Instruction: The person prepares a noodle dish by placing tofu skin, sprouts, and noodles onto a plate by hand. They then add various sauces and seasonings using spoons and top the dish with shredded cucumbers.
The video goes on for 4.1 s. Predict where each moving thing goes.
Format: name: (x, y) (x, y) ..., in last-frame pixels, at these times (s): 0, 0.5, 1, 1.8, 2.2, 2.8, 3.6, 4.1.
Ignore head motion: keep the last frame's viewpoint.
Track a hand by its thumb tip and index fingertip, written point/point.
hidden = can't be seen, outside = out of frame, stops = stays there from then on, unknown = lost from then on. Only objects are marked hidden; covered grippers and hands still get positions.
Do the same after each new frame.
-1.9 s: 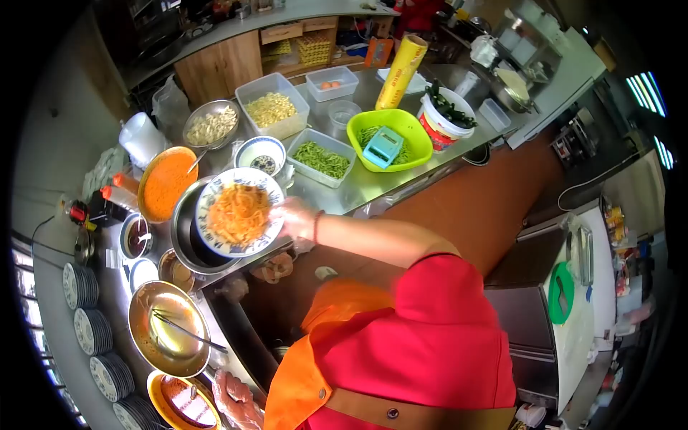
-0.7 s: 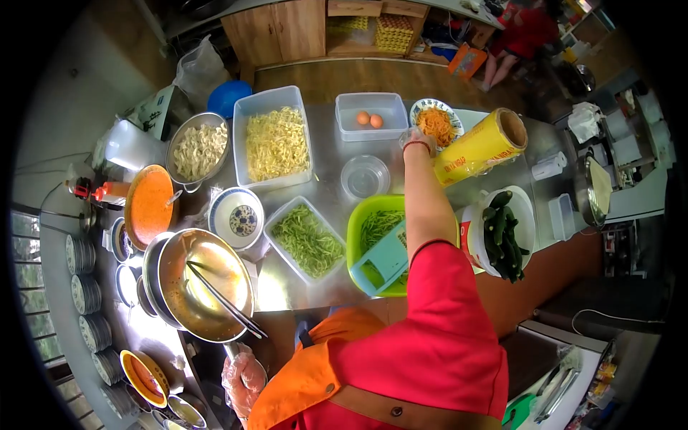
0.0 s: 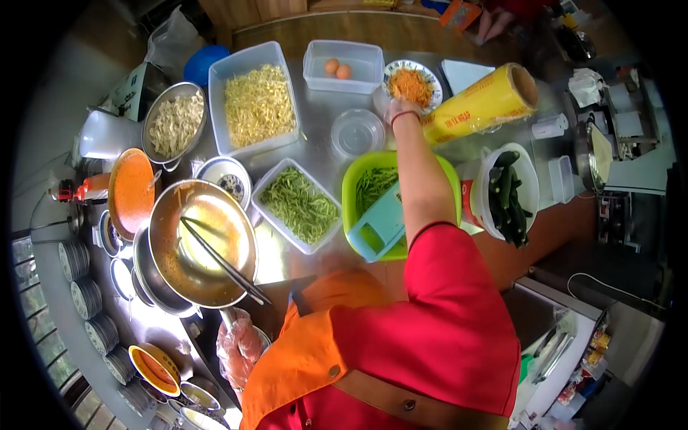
steel mixing pan with handle: (203, 244) (196, 251) (180, 290) (180, 269) (182, 241) (204, 213) (198, 226) (207, 216)
handful of shredded cucumber: hidden hidden hidden (294, 223) (294, 209) (303, 225) (383, 184) (399, 185)
left hand: (238, 322)/(241, 324) (225, 324)/(230, 324) (221, 350)/(225, 351) (215, 334)/(223, 335) (213, 310)/(220, 312) (227, 293)/(226, 282) (226, 302)/(227, 300) (231, 295)/(232, 298)
right hand: (392, 108)/(395, 104) (353, 205)/(349, 191) (294, 229)/(294, 220) (300, 226)/(290, 213) (308, 211)/(292, 196) (308, 232)/(299, 212) (388, 184)/(387, 171) (401, 180)/(402, 166)

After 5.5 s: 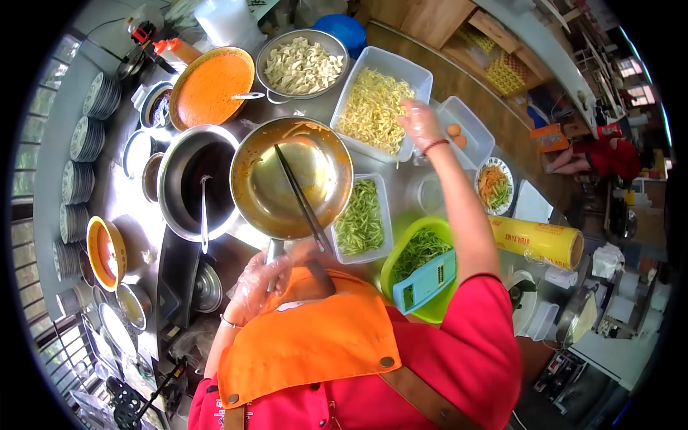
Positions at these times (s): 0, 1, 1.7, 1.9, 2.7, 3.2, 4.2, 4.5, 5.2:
steel mixing pan with handle: (291, 177) (199, 338) (95, 254) (81, 239) (69, 228) (68, 229) (94, 196) (102, 178) (102, 178)
left hand: (284, 260)/(285, 267) (239, 374)/(244, 376) (113, 291)/(117, 292) (92, 270)/(96, 268) (78, 250)/(81, 255) (78, 252)/(81, 257) (101, 212)/(103, 216) (110, 212)/(117, 213) (79, 196)/(78, 199)
right hand: (406, 117)/(406, 103) (395, 127)/(394, 119) (190, 137)/(194, 130) (101, 174)/(103, 165) (89, 135)/(95, 130) (84, 134)/(85, 131) (111, 162)/(112, 162) (102, 169)/(105, 171) (125, 182)/(126, 183)

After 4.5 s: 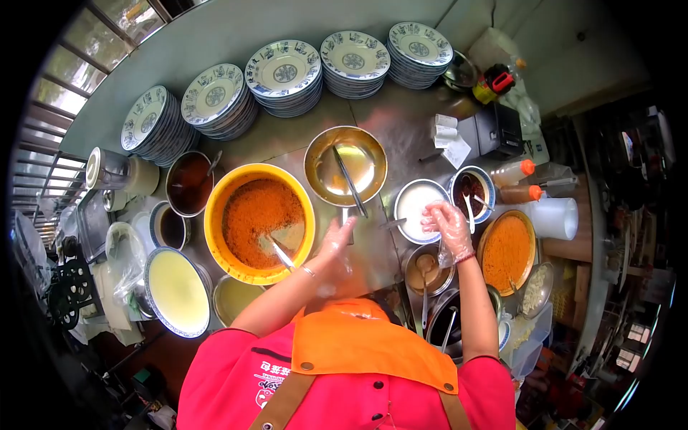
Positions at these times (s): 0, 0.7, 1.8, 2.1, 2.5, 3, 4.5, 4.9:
blue-and-white patterned plate: (283, 69) (284, 57) (320, 49) (484, 279) (526, 329) (537, 334) (499, 382) (468, 409)
handful of tofu skin pieces: hidden hidden hidden (533, 281) (545, 290) (528, 332) hidden hidden
handful of bean sprouts: hidden hidden hidden hidden hidden hidden (505, 388) outside
left hand: (353, 219)/(346, 218) (269, 89)/(260, 86) (286, 66)/(290, 64) (447, 297)/(447, 290) (503, 335)/(502, 325) (524, 335)/(520, 329) (488, 381)/(488, 370) (468, 405)/(465, 398)
right hand: (433, 209)/(428, 209) (462, 282)/(458, 280) (536, 298)/(544, 296) (530, 283)/(535, 276) (545, 291)/(547, 285) (547, 331)/(548, 322) (497, 391)/(503, 387) outside

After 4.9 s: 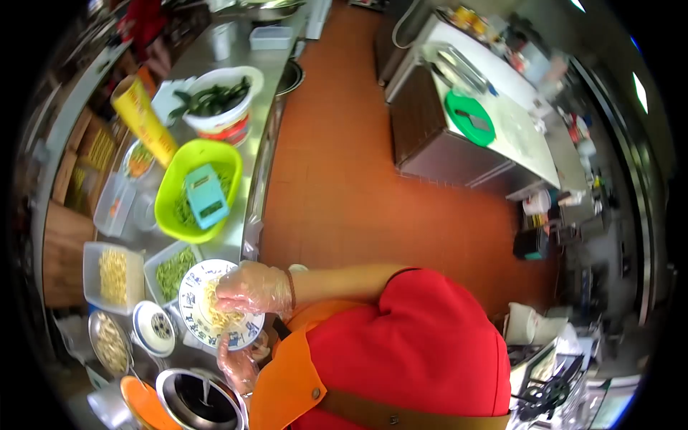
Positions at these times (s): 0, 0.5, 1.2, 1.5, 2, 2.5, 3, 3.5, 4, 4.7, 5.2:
blue-and-white patterned plate: (220, 304) (344, 189) (399, 77) (414, 40) (423, 24) (436, 24) (446, 27) (461, 33) (452, 30) (442, 29) (454, 34)
handful of bean sprouts: (221, 305) (346, 189) (400, 78) (414, 41) (424, 24) (437, 24) (447, 27) hidden hidden hidden hidden
bunch of wide white noodles: hidden (446, 54) (446, 54) (446, 54) (443, 53) (463, 46) (472, 34) (461, 30) (450, 32) (440, 31) (455, 32)
left hand: (224, 340)/(224, 326) (343, 209)/(332, 201) (394, 78)/(389, 78) (408, 37)/(406, 40) (421, 19)/(418, 25) (431, 18)/(430, 23) (440, 24)/(441, 27) (454, 29)/(457, 33) (444, 25)/(446, 29) (434, 24)/(435, 27) (446, 30)/(448, 33)
right hand: (224, 310)/(228, 303) (399, 167)/(394, 165) (442, 61)/(445, 62) (454, 48)/(461, 52) (445, 51)/(451, 52) (464, 44)/(465, 42) (471, 33)/(472, 31) (464, 30)/(465, 27) (470, 49)/(472, 51) (457, 56)/(458, 58) (464, 27)/(465, 31)

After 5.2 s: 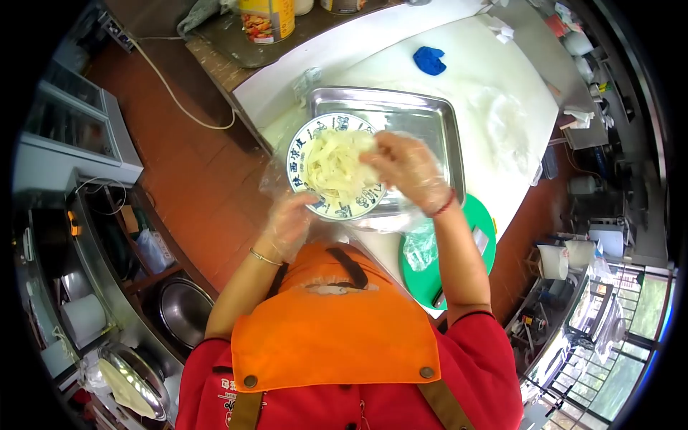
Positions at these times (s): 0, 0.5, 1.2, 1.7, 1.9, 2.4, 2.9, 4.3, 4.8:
blue-and-white patterned plate: (338, 166) (391, 175) (453, 354) outside outside outside outside outside outside
bunch of wide white noodles: (339, 163) (397, 173) (457, 366) outside outside outside outside outside outside
left hand: (314, 198)/(321, 178) (357, 200)/(369, 179) (415, 350)/(440, 348) (427, 429)/(429, 423) outside outside outside stops
right hand: (367, 154)/(375, 154) (396, 189)/(418, 150) (443, 402)/(448, 402) outside outside outside outside outside outside

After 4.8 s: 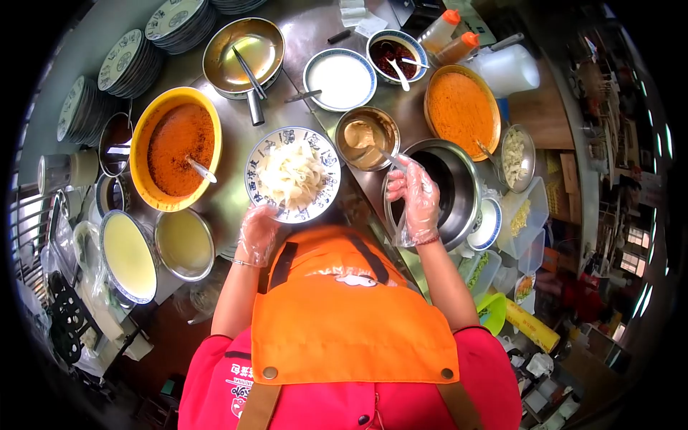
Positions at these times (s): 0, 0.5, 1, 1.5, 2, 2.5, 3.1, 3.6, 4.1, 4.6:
blue-and-white patterned plate: (292, 174) (323, 151) (297, 165) (282, 172) (274, 192) (313, 150) (390, 171) (386, 173) (421, 188) (410, 180)
bunch of wide white noodles: (290, 174) (321, 154) (296, 165) (283, 172) (274, 191) (315, 150) (390, 171) (385, 173) (420, 187) (409, 179)
small metal sauce ladle: (385, 155) (354, 170) (376, 141) (366, 167) (366, 167) (366, 167) hidden hidden hidden hidden
long steel ladle with white handle tip: (427, 210) (427, 210) hidden hidden hidden (428, 210) (438, 194) (461, 203) (470, 220) (455, 199)
left hand: (270, 209)/(276, 194) (297, 185)/(304, 174) (278, 203)/(284, 181) (260, 216)/(264, 192) (251, 240)/(255, 228) (281, 189)/(287, 164) (346, 193)/(354, 186) (343, 189)/(349, 189) (395, 200)/(399, 191) (378, 195)/(387, 184)
right hand: (411, 169)/(398, 161) (370, 254)/(368, 232) (425, 169)/(408, 159) (405, 143)/(405, 142) (324, 101)/(323, 94) (443, 253)/(455, 239) (455, 191)/(456, 188) (491, 216)/(482, 211) (512, 252)/(501, 243) (461, 226)/(466, 214)

